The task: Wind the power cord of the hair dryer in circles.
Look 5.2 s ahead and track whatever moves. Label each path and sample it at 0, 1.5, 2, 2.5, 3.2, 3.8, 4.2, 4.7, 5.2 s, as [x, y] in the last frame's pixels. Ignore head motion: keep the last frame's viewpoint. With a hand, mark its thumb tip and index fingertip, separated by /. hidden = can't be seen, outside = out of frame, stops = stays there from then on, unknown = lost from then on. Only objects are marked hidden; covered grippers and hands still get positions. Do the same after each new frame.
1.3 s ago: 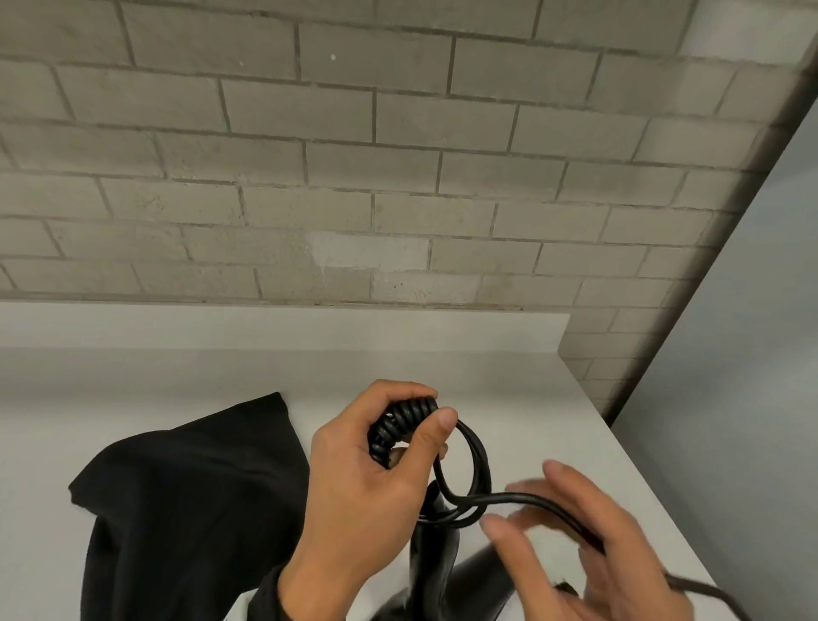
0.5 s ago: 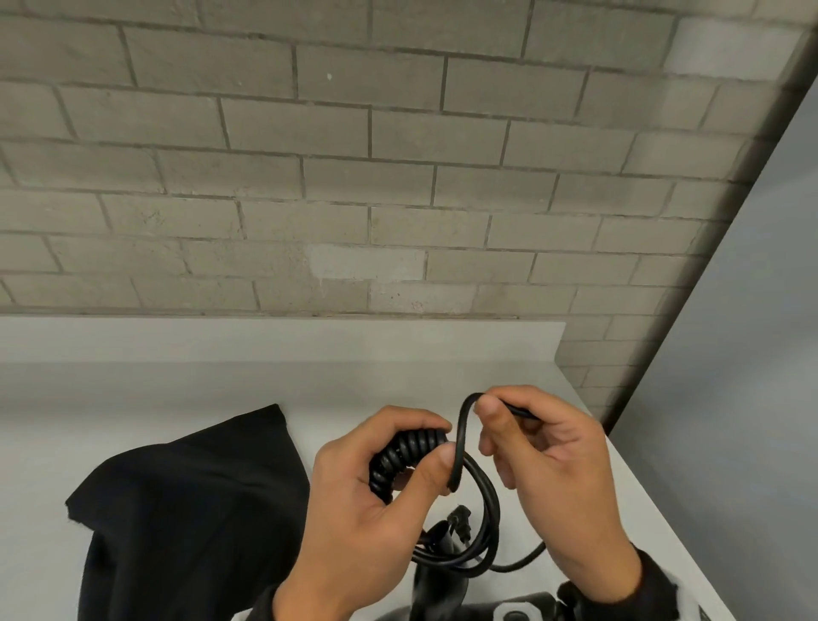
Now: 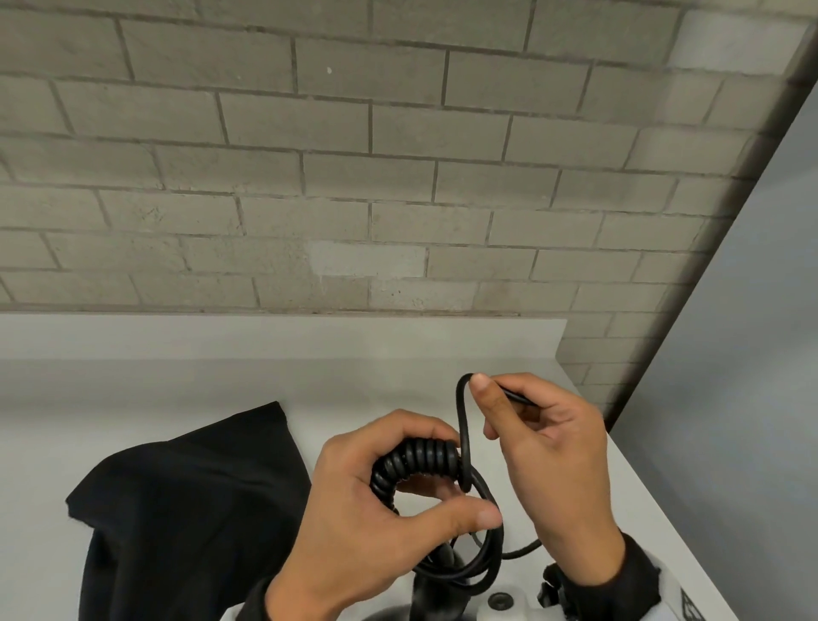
black hair dryer with power cord: [463, 487] [463, 470] [459, 462] [452, 464] [437, 484] [448, 472] [408, 472] [402, 474] [437, 483]
left hand: [498, 521]/[465, 451] [450, 453]/[436, 425] [440, 440]/[427, 418] [437, 447]/[425, 416] [437, 430]/[416, 404] [431, 424]/[407, 401] [390, 413]/[377, 393] [378, 416]/[373, 394] [412, 424]/[407, 399]
right hand: [476, 382]/[471, 401] [426, 516]/[416, 486] [439, 516]/[430, 497] [444, 512]/[428, 503] [421, 520]/[426, 506] [521, 528]/[470, 525] outside [540, 602]/[573, 595] [433, 589]/[472, 506]

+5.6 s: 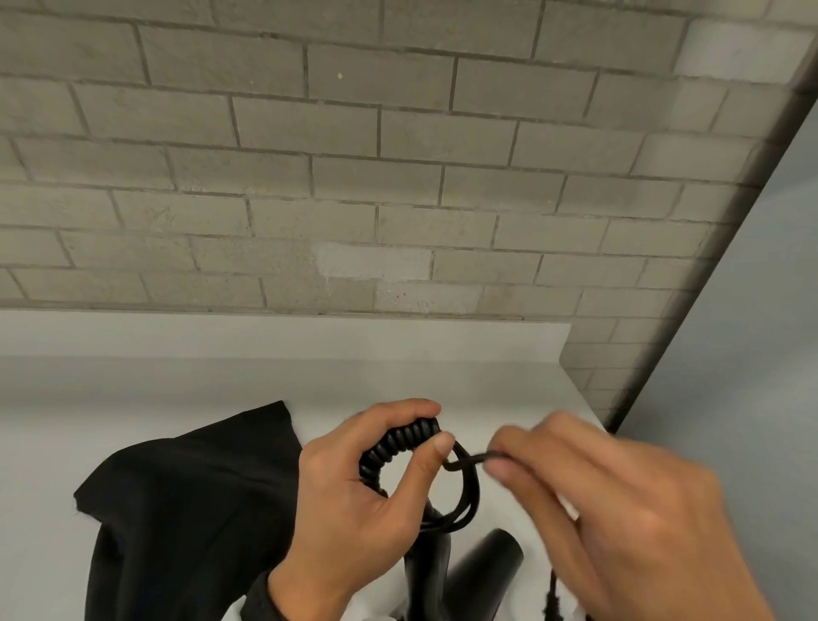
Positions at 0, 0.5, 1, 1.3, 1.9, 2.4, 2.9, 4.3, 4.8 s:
black hair dryer with power cord: [465, 489] [457, 480] [465, 491] [475, 486] [470, 460] [453, 462] [457, 491] [428, 469] [432, 470]
left hand: [449, 441]/[442, 410] [474, 501]/[453, 444] [453, 470]/[432, 427] [460, 468]/[447, 426] [459, 437]/[466, 410] [475, 433]/[455, 408] [459, 431]/[453, 406] [405, 399]/[402, 393] [407, 399]/[401, 395]
right hand: [498, 445]/[490, 457] [476, 422]/[461, 416] [473, 514]/[432, 477] [443, 517]/[435, 490] [440, 483]/[442, 473] [427, 470]/[425, 473] [454, 455]/[496, 504] outside unknown

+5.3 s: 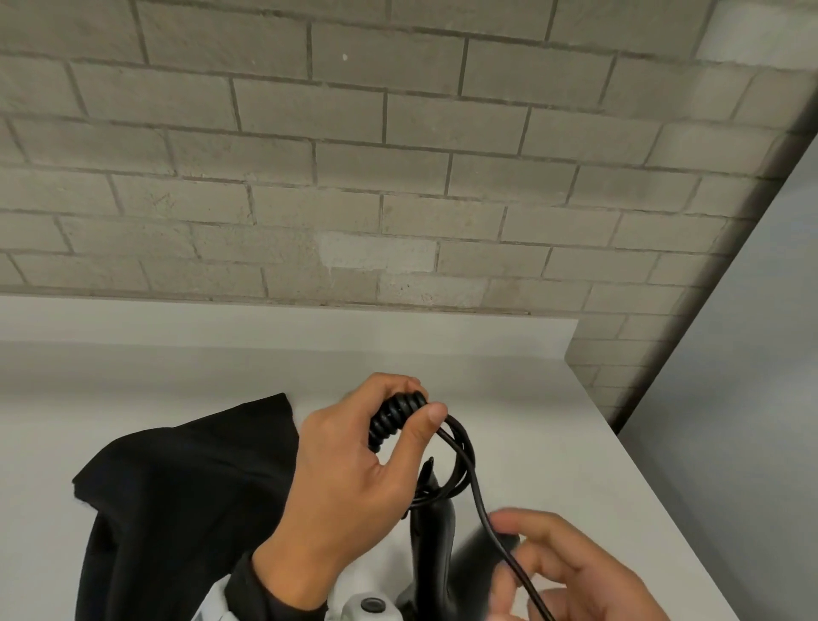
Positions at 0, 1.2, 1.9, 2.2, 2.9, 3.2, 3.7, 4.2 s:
black hair dryer with power cord: [459, 474] [463, 482] [459, 467] [448, 454] [474, 466] [464, 471] [468, 481] [468, 462]
left hand: [438, 407]/[433, 401] [448, 421]/[443, 420] [480, 475]/[456, 448] [470, 456]/[450, 435] [470, 430]/[455, 407] [460, 415]/[440, 395] [464, 428]/[447, 396] [457, 424]/[443, 394]
right hand: outside/[465, 541] [511, 437]/[497, 438] [460, 454]/[459, 458] [457, 516]/[445, 469] [452, 496]/[472, 446] [447, 477]/[446, 444] [432, 493]/[443, 488] [451, 471]/[455, 478]

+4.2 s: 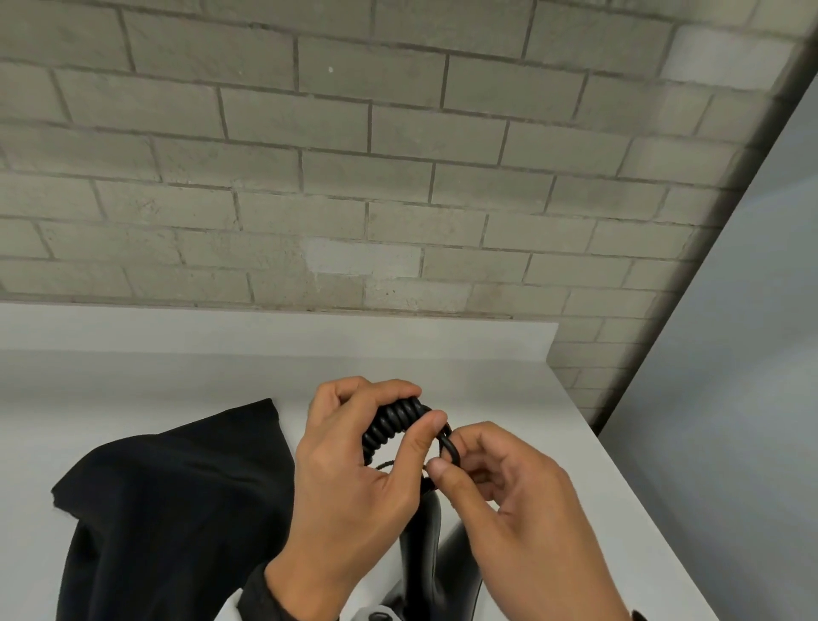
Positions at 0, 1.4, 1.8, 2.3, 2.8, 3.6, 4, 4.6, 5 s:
black hair dryer with power cord: [447, 455] [427, 456] [425, 457] [440, 464] [444, 469] [458, 471] [465, 480] [458, 480] [472, 480]
left hand: [437, 418]/[424, 391] [411, 412]/[399, 384] [411, 409]/[400, 385] [425, 416]/[416, 388] [436, 427]/[428, 397] [484, 491]/[456, 431] [453, 457]/[440, 430] [436, 442]/[427, 428] [453, 450]/[445, 436]
right hand: [431, 464]/[436, 470] [446, 596]/[462, 568] [602, 546]/[543, 487] [632, 525]/[599, 455] [488, 525]/[487, 530] [482, 369]/[494, 386] [473, 465]/[480, 470] [517, 537]/[518, 493] [538, 409]/[547, 400]

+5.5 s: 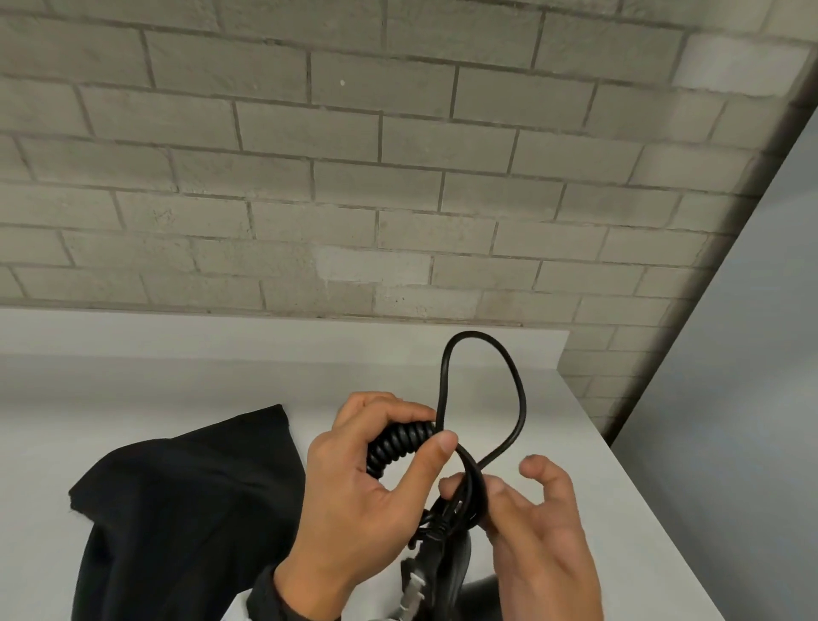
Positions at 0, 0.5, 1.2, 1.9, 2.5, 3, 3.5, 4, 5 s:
black hair dryer with power cord: [468, 481] [459, 469] [466, 480] [487, 515] [507, 523] [404, 463] [422, 472] [432, 486] [470, 526]
left hand: [448, 440]/[438, 422] [442, 425]/[428, 406] [444, 437]/[435, 422] [473, 458]/[457, 436] [482, 461]/[487, 437] [388, 408]/[386, 383] [418, 434]/[418, 419] [448, 518]/[443, 457] [467, 491]/[455, 424]
right hand: [460, 492]/[509, 473] [454, 566]/[430, 505] [537, 505]/[534, 494] [481, 471]/[542, 510] [510, 472]/[473, 493] unknown

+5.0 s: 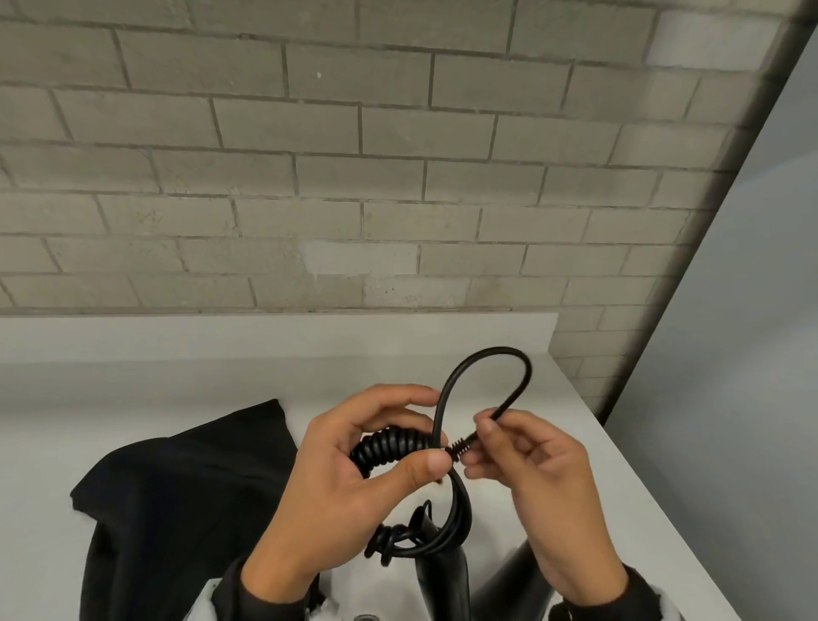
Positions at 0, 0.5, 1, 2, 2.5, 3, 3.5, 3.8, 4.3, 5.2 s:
black hair dryer with power cord: [456, 497] [462, 492] [457, 471] [451, 453] [475, 454] [482, 459] [475, 438] [492, 454] [481, 473] [480, 478]
left hand: [450, 462]/[436, 400] [455, 453]/[446, 406] [452, 426]/[440, 394] [446, 413]/[435, 386] [464, 432]/[467, 408] [512, 502]/[485, 429] [501, 450]/[463, 441] [518, 483]/[480, 450] [489, 456]/[476, 433] [484, 455]/[482, 429]
right hand: [482, 423]/[474, 425] [474, 434]/[456, 430] [442, 443]/[448, 420] [568, 439]/[527, 425] [649, 305]/[606, 315] [586, 254]/[569, 262] [649, 251]/[619, 263] [648, 249]/[626, 261] [583, 328]/[602, 311] [454, 480]/[443, 444]

